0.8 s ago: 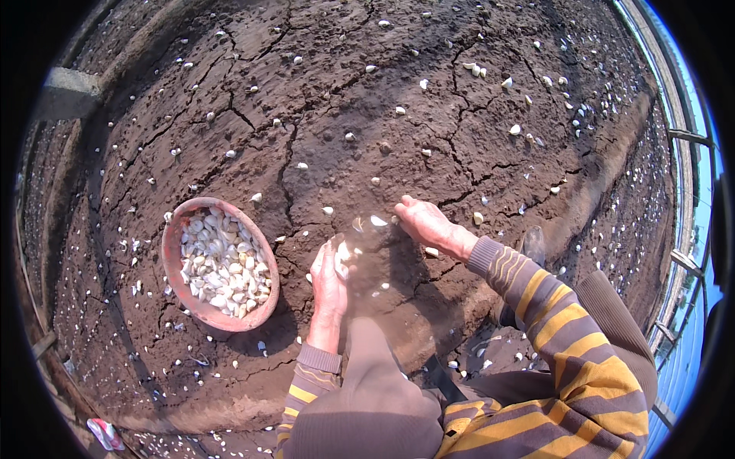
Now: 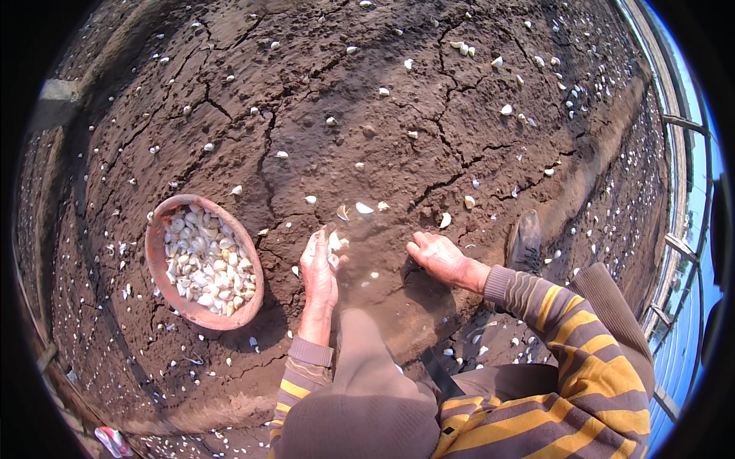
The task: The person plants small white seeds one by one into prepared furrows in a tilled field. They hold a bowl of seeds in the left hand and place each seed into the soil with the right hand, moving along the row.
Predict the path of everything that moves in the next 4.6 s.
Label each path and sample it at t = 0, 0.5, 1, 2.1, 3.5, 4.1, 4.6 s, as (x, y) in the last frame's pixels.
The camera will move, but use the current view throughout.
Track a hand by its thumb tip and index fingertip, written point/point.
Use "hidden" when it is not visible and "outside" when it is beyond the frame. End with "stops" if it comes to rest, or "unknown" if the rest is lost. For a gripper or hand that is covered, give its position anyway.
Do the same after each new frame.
handful of white garlic cloves: (335, 249) (339, 245) (351, 247) (361, 246) (409, 251) (403, 248) (405, 245)
white garlic clove: (469, 202) (469, 202) (469, 202) (440, 184) stops
left hand: (320, 232)/(331, 227) (325, 230)/(336, 225) (338, 231)/(349, 226) (349, 229)/(359, 226) (408, 245)/(414, 247) (401, 239)/(408, 244) (403, 239)/(410, 242)
right hand: (420, 256)/(420, 252) (443, 233)/(441, 229) (470, 227)/(467, 223) (446, 190)/(451, 184) (468, 227)/(468, 224) (470, 224)/(466, 214) (469, 220)/(470, 219)

